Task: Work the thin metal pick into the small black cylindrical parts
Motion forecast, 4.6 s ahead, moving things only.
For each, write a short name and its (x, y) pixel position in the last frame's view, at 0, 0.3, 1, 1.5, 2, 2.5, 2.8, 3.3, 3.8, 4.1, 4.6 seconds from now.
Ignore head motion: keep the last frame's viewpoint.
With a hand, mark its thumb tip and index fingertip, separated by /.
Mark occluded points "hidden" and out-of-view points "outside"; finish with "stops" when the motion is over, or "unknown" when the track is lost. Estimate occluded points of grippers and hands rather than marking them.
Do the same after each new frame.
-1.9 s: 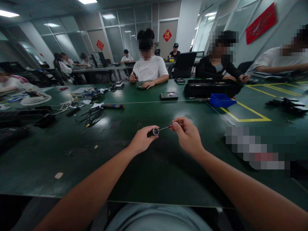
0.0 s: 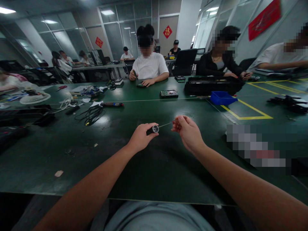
right hand: (178, 116)/(176, 119) (175, 117)/(173, 121) (172, 121)/(169, 125) (172, 121)/(168, 126) (172, 121)/(169, 125) (174, 120)/(169, 123) (173, 121)/(170, 123) (178, 116)/(175, 122) (176, 117)/(174, 120) (173, 118)/(173, 123) (172, 121)/(169, 125)

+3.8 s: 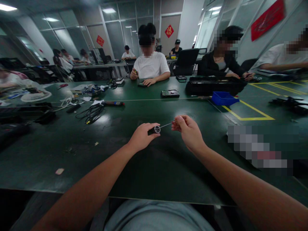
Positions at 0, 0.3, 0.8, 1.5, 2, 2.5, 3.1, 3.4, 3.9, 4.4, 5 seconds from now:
right hand: (177, 116)/(175, 119) (174, 117)/(174, 123) (173, 121)/(170, 125) (173, 122)/(170, 119) (173, 121)/(169, 122) (174, 121)/(168, 124) (173, 119)/(170, 121) (172, 122)/(169, 121) (172, 121)/(171, 123) (176, 117)/(174, 122) (175, 117)/(174, 120)

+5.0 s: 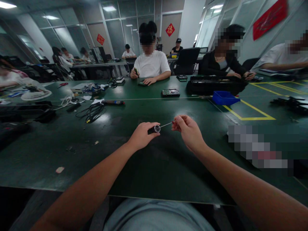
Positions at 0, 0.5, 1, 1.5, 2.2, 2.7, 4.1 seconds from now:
right hand: (176, 116)/(174, 120) (173, 123)/(171, 123) (173, 122)/(169, 123) (175, 119)/(172, 126) (175, 121)/(173, 122) (174, 117)/(172, 123) (175, 117)/(172, 121)

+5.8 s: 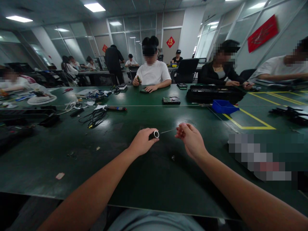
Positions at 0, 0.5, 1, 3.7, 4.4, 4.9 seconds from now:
black cylinder with silver rim: (154, 135) (165, 153) (170, 163) (38, 135) (150, 140) (155, 137)
small round metal insert: (173, 157) (173, 157) (179, 164) hidden hidden hidden
left hand: (158, 139)/(159, 133) (173, 158)/(172, 157) (176, 169)/(176, 164) (41, 133)/(41, 129) (152, 142)/(161, 140) (156, 141)/(160, 135)

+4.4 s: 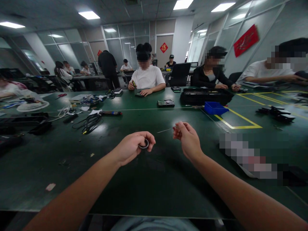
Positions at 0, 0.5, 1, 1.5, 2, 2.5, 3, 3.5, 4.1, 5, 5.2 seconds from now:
thin metal pick with red handle: (169, 129) (168, 131) (166, 133) (166, 133) (164, 137) (165, 135) stops
black cylinder with silver rim: (144, 144) (150, 141) (151, 139) (152, 140) (152, 142) (152, 140) (150, 139) (150, 138) (151, 140) stops
left hand: (146, 146)/(155, 144) (152, 145)/(155, 138) (154, 143)/(156, 135) unknown
right hand: (179, 122)/(176, 126) (176, 123)/(174, 127) (172, 126)/(170, 129) (170, 128)/(168, 130) (165, 133)/(169, 138) (167, 130)/(172, 137) (168, 129)/(167, 133) (169, 130)/(166, 128) (170, 127)/(167, 130) (170, 128)/(168, 131) (169, 129)/(167, 132)

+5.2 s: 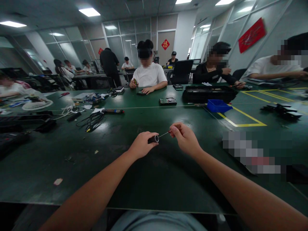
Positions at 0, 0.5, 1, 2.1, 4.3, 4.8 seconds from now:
black cylinder with silver rim: (154, 139) (154, 139) (152, 138) (155, 145) hidden (77, 128)
left hand: (157, 144)/(159, 135) (157, 144)/(158, 136) (156, 142)/(156, 133) (162, 150)/(161, 147) unknown

